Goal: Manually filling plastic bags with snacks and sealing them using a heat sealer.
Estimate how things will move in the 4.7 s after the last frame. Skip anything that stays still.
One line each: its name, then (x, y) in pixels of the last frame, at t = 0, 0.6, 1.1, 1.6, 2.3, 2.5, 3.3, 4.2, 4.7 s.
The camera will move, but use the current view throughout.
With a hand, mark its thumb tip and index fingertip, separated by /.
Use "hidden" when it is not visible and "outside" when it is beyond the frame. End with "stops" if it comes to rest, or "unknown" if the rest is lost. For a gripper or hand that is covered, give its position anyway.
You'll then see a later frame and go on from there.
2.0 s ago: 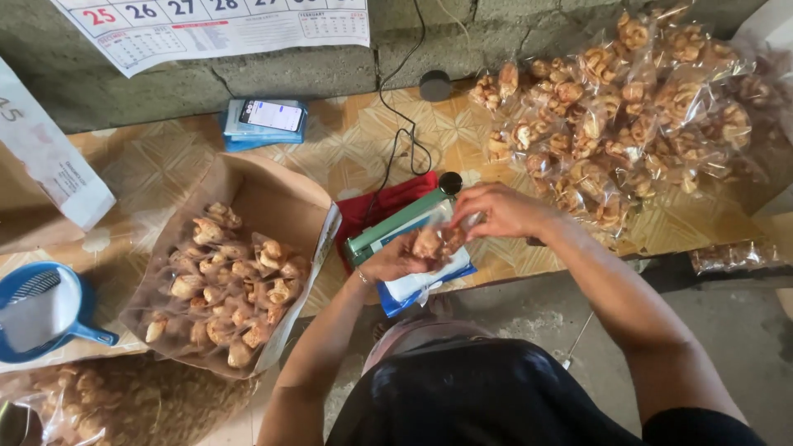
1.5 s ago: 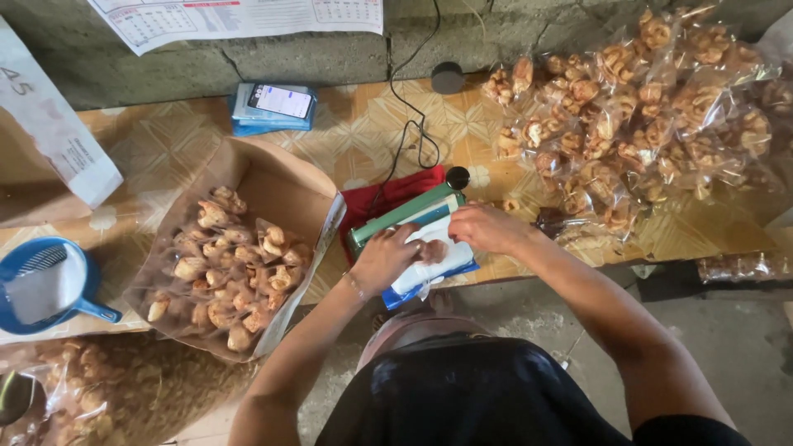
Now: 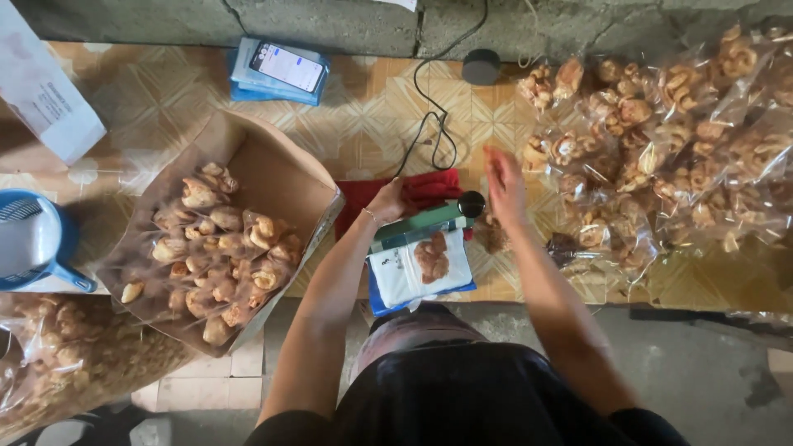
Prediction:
small clear bag of snacks: hidden hidden (262, 225) (398, 353) (432, 275) (436, 271) (457, 269) (439, 266) (439, 274)
green heat sealer: (419, 225) (407, 229) (395, 234) (404, 239) stops
left hand: (417, 205)/(415, 191) (387, 198)/(385, 182) (270, 215)/(273, 209) (371, 303)/(404, 285) (446, 322)/(449, 244) (452, 302)/(451, 235) (464, 326)/(481, 266) (429, 279)/(419, 278) (427, 282)/(413, 283)
right hand: (487, 163)/(484, 149) (451, 193)/(449, 179) (441, 182)/(445, 171) (417, 263)/(426, 244) (437, 279)/(441, 274) (427, 276)/(436, 267) (514, 272)/(489, 261) (452, 255)/(456, 255) (456, 285)/(460, 286)

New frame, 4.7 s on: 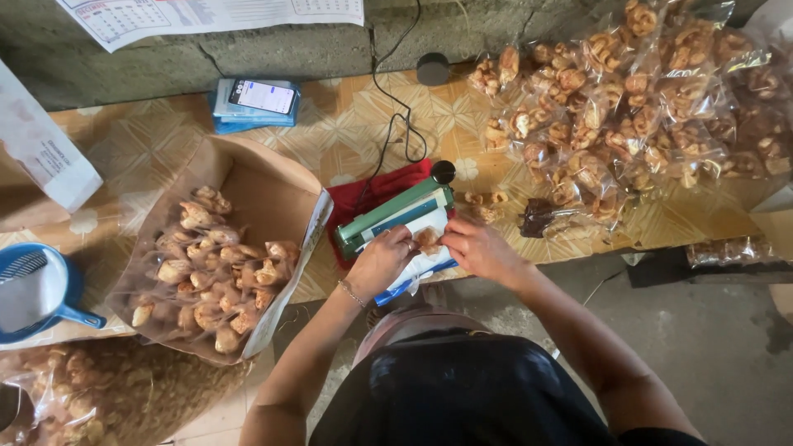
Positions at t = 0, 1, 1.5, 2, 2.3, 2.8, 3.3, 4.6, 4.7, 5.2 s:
small clear bag of snacks: (428, 240) (425, 234) (431, 228) (431, 228) (431, 228) (431, 228) (608, 105) hidden hidden hidden
small clear bag of snacks: hidden hidden hidden hidden (265, 255) (297, 242) (414, 267) (413, 235) (414, 236) (420, 258)
left hand: (418, 250)/(406, 253) (396, 196)/(402, 189) (417, 204)/(407, 180) (345, 215)/(342, 204) (275, 255)/(268, 253) (291, 202)/(281, 206) (416, 305)/(434, 254) (421, 270)/(424, 200) (417, 264)/(417, 225) (417, 262)/(418, 263)
right hand: (445, 248)/(449, 248) (423, 211)/(418, 212) (426, 169)/(415, 166) (435, 176)/(425, 165) (435, 169)/(428, 165) (470, 184)/(462, 190) (619, 152)/(617, 156) (428, 238)/(432, 238) (429, 236)/(436, 237) (465, 253)/(461, 249)

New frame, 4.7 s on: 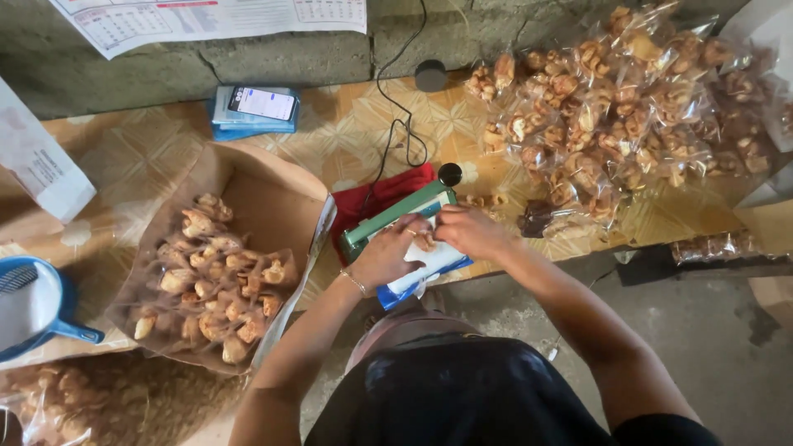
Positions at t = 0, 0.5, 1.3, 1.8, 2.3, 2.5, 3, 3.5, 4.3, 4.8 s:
small clear bag of snacks: (423, 239) (432, 260) (429, 234) (424, 229) (424, 229) (424, 229) (424, 229) (486, 198) hidden hidden
small clear bag of snacks: (275, 271) (275, 271) (275, 271) (275, 271) (275, 271) (304, 231) (294, 224) (395, 316) (424, 242) (431, 244)
left hand: (424, 267)/(423, 228) (427, 264)/(429, 265) (398, 203)/(394, 179) (407, 193)/(401, 180) (359, 182)/(352, 175) (311, 221)/(295, 216) (289, 233)/(288, 227) (386, 286)/(403, 263) (439, 269)/(436, 201) (418, 257)/(416, 259)
right hand: (435, 239)/(441, 240) (472, 254)/(469, 250) (428, 214)/(420, 215) (428, 158)/(421, 158) (437, 181)/(432, 180) (436, 176)/(430, 177) (457, 163)/(452, 158) (492, 210)/(497, 197) (438, 242)/(438, 240) (454, 248)/(452, 250)

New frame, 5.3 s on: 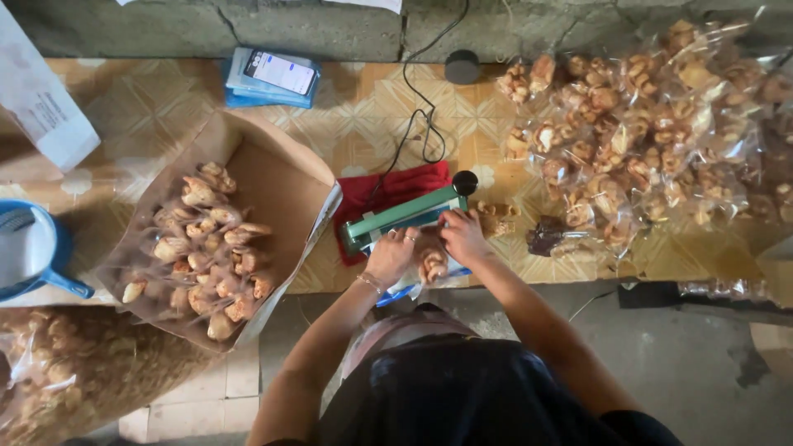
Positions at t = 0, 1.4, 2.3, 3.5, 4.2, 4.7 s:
small clear bag of snacks: (431, 260) (440, 233) (440, 233) hidden hidden hidden
small clear bag of snacks: (217, 177) (217, 177) (220, 172) (445, 247) (442, 248) (431, 244)
left hand: (408, 246)/(412, 234) (346, 186)/(341, 173) (200, 152)/(198, 147) (451, 270)/(432, 210) (440, 276)/(448, 238) (419, 255)/(411, 248)
right hand: (439, 233)/(441, 237) (448, 176)/(442, 169) (475, 197)/(478, 191) (439, 255)/(466, 212) (465, 254)/(461, 245) (455, 247)/(460, 249)

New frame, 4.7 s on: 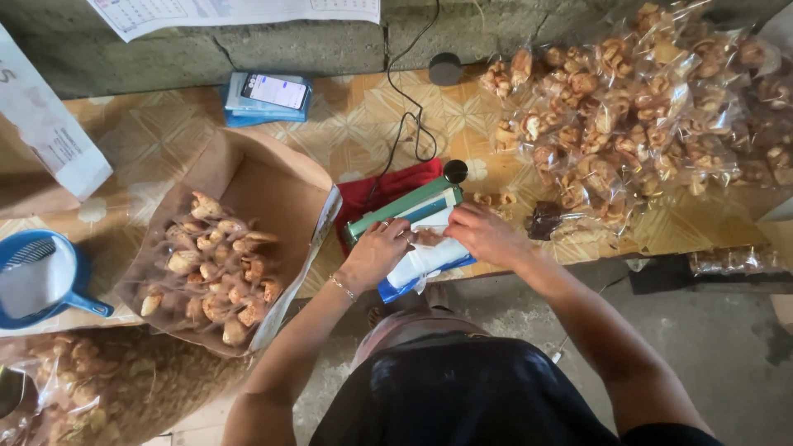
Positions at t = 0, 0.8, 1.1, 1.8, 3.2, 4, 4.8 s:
small clear bag of snacks: (426, 237) (435, 244) (434, 229) (435, 183) (460, 243) (461, 255) (428, 237)
left hand: (415, 248)/(408, 241) (404, 229)/(407, 213) (403, 182)/(388, 163) (451, 247)/(431, 178) (445, 296)/(467, 247) (440, 296)/(471, 258) (435, 269)/(436, 217)
right hand: (449, 236)/(455, 238) (437, 226)/(434, 226) (447, 212)/(437, 206) (468, 181)/(452, 170) (482, 213)/(470, 212) (473, 235)/(470, 231) (444, 244)/(445, 239)

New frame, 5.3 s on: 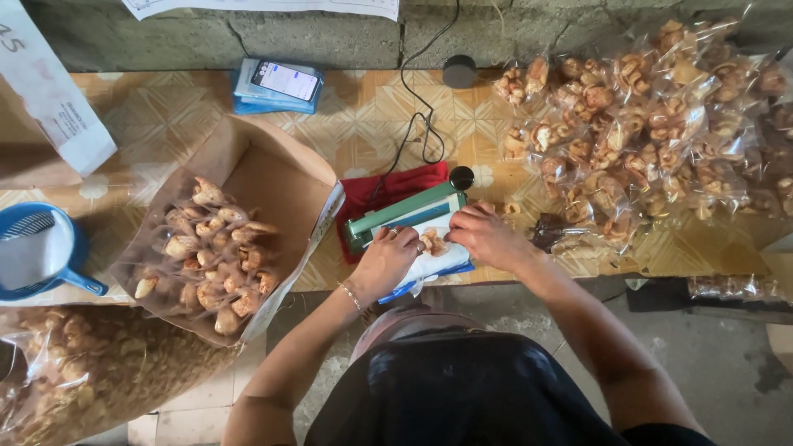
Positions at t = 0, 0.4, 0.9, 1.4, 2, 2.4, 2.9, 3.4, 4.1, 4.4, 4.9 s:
small clear bag of snacks: (432, 242) (443, 273) (433, 234) (427, 225) (427, 225) (427, 225) (428, 227) (519, 187) hidden hidden hidden
small clear bag of snacks: hidden hidden hidden hidden hidden hidden (260, 201) (282, 183) (445, 231) (452, 233) (451, 228)
left hand: (422, 251)/(416, 252) (422, 262)/(416, 248) (405, 206)/(396, 189) (416, 179)/(411, 177) (388, 184)/(378, 168) (243, 207)/(239, 209) (241, 207)/(250, 188) (283, 167)/(292, 154) (452, 264)/(430, 213) (459, 252)/(446, 218) (464, 254)/(440, 216)
right hand: (452, 241)/(455, 243) (470, 248)/(469, 244) (439, 218)/(426, 223) (454, 147)/(451, 140) (438, 184)/(437, 171) (437, 170)/(440, 165) (451, 209)/(459, 199) (515, 183)/(545, 169) (447, 255)/(466, 213) (452, 234)/(465, 206) (468, 223)/(468, 217)

